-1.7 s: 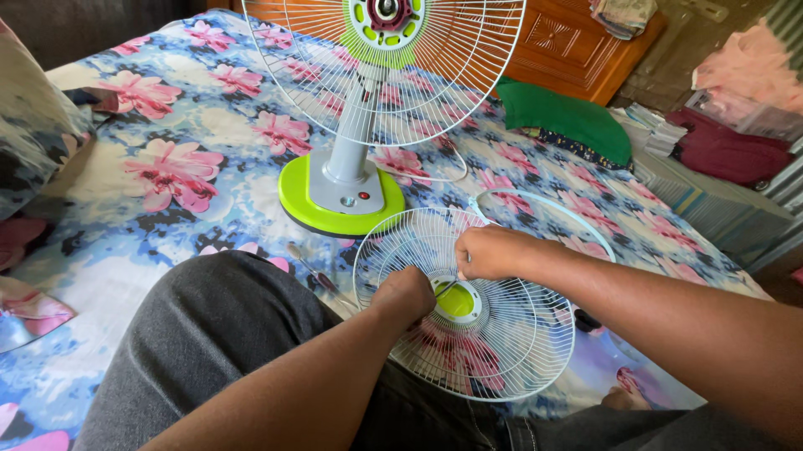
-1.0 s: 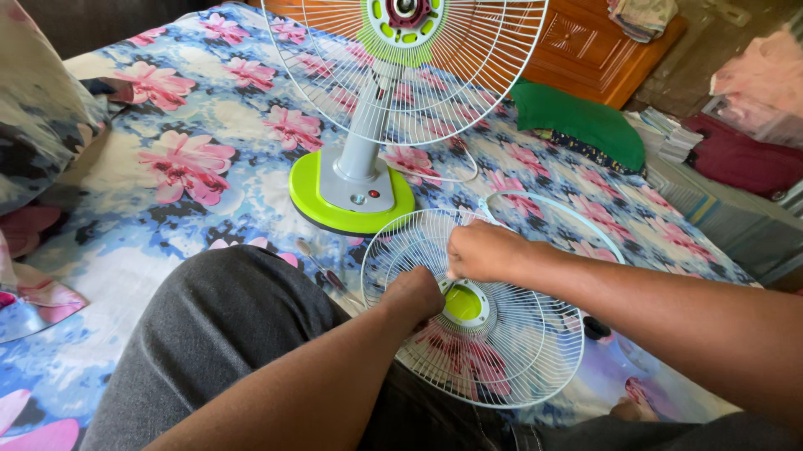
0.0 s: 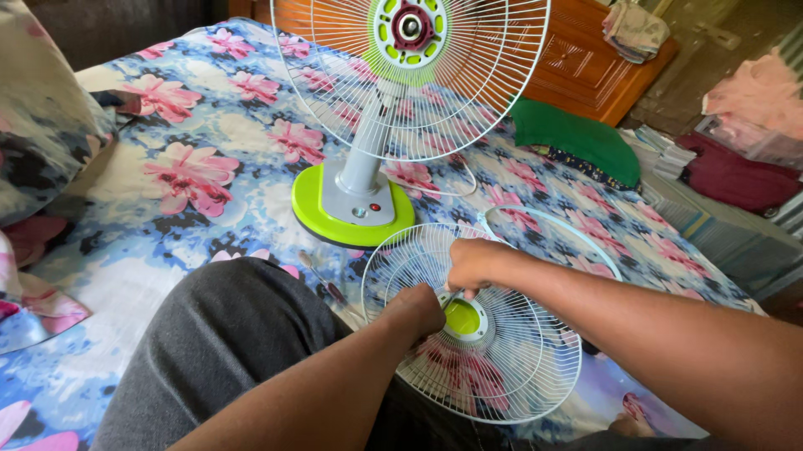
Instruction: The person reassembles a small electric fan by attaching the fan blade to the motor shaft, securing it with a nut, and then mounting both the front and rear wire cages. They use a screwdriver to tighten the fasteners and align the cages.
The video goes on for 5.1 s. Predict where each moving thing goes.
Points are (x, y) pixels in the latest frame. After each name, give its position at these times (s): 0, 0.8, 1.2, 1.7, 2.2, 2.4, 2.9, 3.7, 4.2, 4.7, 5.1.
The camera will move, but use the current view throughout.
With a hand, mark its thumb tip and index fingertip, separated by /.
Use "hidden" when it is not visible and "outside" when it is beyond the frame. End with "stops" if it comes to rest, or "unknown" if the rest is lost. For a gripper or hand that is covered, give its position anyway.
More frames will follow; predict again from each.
metal screwdriver: (454, 294) (457, 297) (458, 300) (448, 297) (457, 291) (453, 296) (453, 296) (450, 297) (462, 292) (527, 317) (525, 321)
left hand: (434, 317)/(425, 316) (437, 315)/(427, 316) (437, 317)/(429, 311) (439, 316)/(432, 310) (436, 304)/(435, 305) (436, 303)/(434, 307) (435, 302)/(434, 303) (434, 305)/(433, 305) (433, 309)/(435, 310) (473, 343)/(480, 328) (480, 340)/(481, 329)
right hand: (457, 290)/(466, 288) (467, 295)/(466, 282) (461, 295)/(472, 294) (455, 286)/(451, 285) (452, 284)/(458, 281) (459, 290)/(466, 282) (465, 276)/(463, 271) (453, 283)/(456, 279) (469, 284)/(472, 284) (544, 319)/(535, 313) (545, 324)/(535, 316)

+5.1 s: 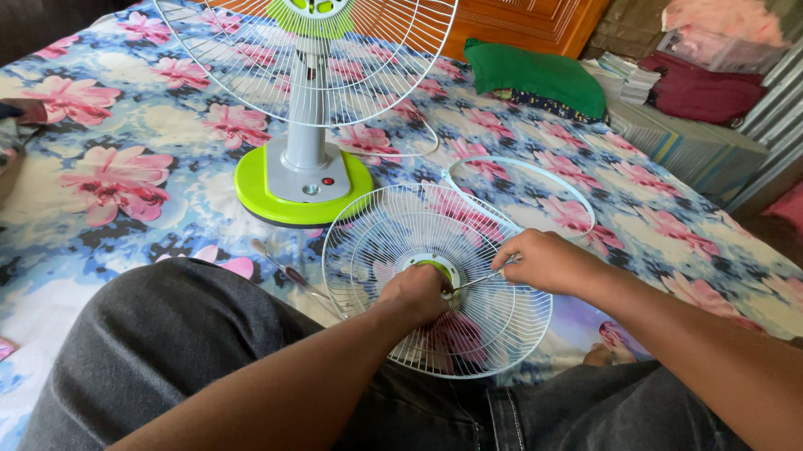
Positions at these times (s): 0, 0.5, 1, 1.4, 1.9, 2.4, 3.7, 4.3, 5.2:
metal screwdriver: (489, 276) (476, 269) (477, 264) (473, 277) (472, 277) (471, 282) (465, 294) (467, 256) (455, 253)
left hand: (447, 302)/(449, 291) (443, 307)/(447, 293) (442, 307)/(448, 292) (439, 304)/(447, 291) (439, 305)/(449, 291) (439, 304)/(443, 290) (440, 311)/(440, 304) (425, 290)/(425, 272) (428, 285)/(431, 274)
right hand: (509, 276)/(500, 269) (481, 256)/(495, 257) (480, 262)/(482, 250) (478, 276)/(480, 263) (487, 278)/(481, 269) (477, 272)/(490, 272) (473, 286)/(483, 287) (477, 262)/(469, 250) (453, 242)/(463, 246)

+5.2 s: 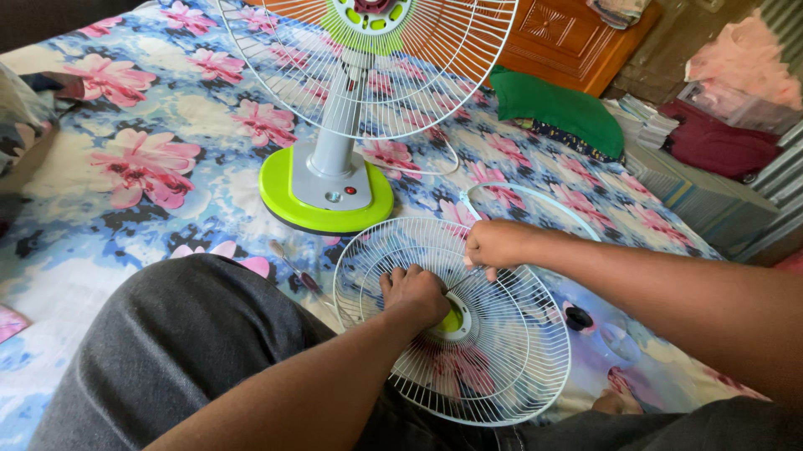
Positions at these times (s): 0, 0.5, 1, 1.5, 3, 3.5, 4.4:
metal screwdriver: (470, 273) (468, 269) (466, 271) (469, 266) (542, 268) (641, 340) (568, 83)
translucent blue fan blade: (615, 341) (615, 341) (615, 341) (615, 341) (615, 341) (615, 341) (493, 71)
left hand: (442, 303)/(445, 293) (443, 304)/(442, 295) (443, 301)/(438, 293) (444, 306)/(439, 297) (441, 316)/(442, 294) (443, 320)/(446, 292) (360, 104)/(365, 94)
right hand: (470, 262)/(479, 267) (468, 253)/(484, 261) (466, 263)/(472, 251) (475, 266)/(476, 254) (546, 269)/(549, 283) (599, 338)/(619, 339) (570, 86)/(523, 110)

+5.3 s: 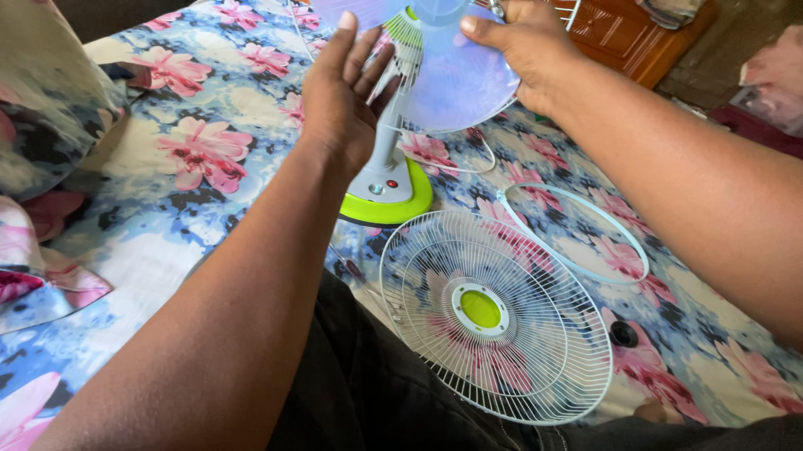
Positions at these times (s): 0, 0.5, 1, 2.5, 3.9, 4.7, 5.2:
metal screwdriver: (497, 9) hidden hidden hidden (617, 258) (566, 28) (537, 9)
translucent blue fan blade: (439, 25) (432, 34) (443, 33) outside stops
black blade nut: (622, 335) (622, 335) (622, 335) (622, 335) (610, 237) (520, 14) (490, 7)
green and white table fan with rear cage: (391, 113) (391, 113) (391, 113) (391, 113) (420, 77) (404, 76) (393, 83)
left hand: (346, 25)/(353, 22) (366, 25)/(357, 3) (334, 81)/(303, 76) (404, 167)/(382, 141) (354, 95)/(338, 76) (361, 93)/(343, 72) (363, 98)/(349, 68)
right hand: (462, 28)/(457, 1) (458, 19)/(455, 12) (464, 19)/(460, 12) (609, 272)/(607, 276) (617, 224)/(597, 235) (520, 18)/(533, 7) (495, 9)/(508, 3)

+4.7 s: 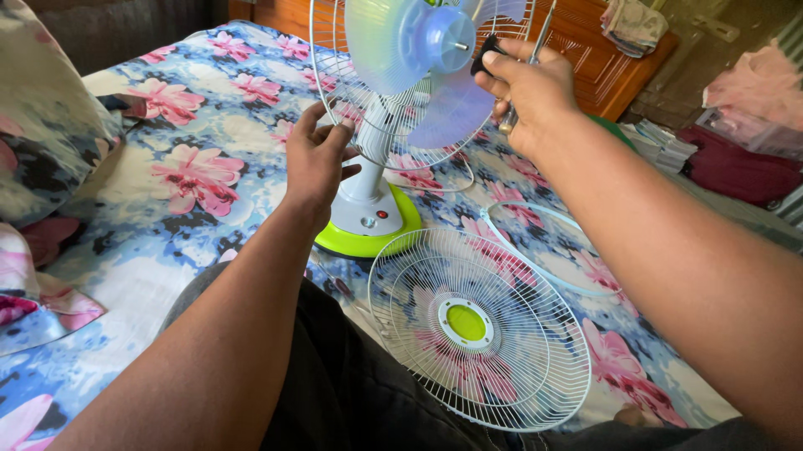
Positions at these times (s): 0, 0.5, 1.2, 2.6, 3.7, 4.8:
metal screwdriver: (531, 65) (504, 50) (496, 40) (495, 75) (501, 44) (499, 49)
black blade nut: (487, 56) (463, 51) stops
right hand: (489, 57)/(501, 47) (468, 49)/(479, 44) (466, 53)/(480, 41) (493, 36)/(481, 73) (472, 66)/(481, 37) (480, 35)/(474, 58)

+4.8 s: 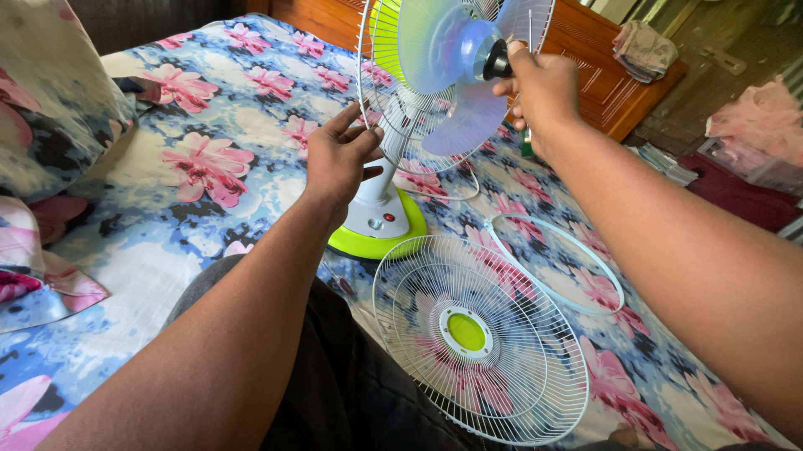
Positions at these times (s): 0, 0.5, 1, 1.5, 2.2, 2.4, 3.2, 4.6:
metal screwdriver: (528, 63) (532, 46) (532, 45) (542, 42) (527, 49) (549, 45) (537, 54) (501, 22)
translucent blue fan blade: (468, 51) (468, 51) (468, 51) (468, 51) (468, 51) (468, 51) (468, 51) (470, 32)
black blade nut: (497, 60) (497, 62) (494, 62) (493, 66) (493, 61) (492, 64) (492, 60) (484, 47)
green and white table fan with rear cage: (404, 118) (405, 119) (403, 119) (402, 119) (405, 119) (405, 122) (404, 122) (417, 92)
left hand: (379, 132)/(362, 104) (379, 134)/(365, 105) (379, 134)/(364, 104) (381, 134)/(366, 104) (379, 134)/(368, 104) (378, 136)/(366, 103) (378, 133)/(367, 103) (383, 47)/(381, 56)
right hand: (511, 48)/(502, 70) (513, 55)/(510, 61) (501, 67)/(503, 46) (515, 78)/(503, 53) (518, 75)/(502, 64) (525, 62)/(510, 54) (517, 85)/(498, 76) (481, 47)/(509, 38)

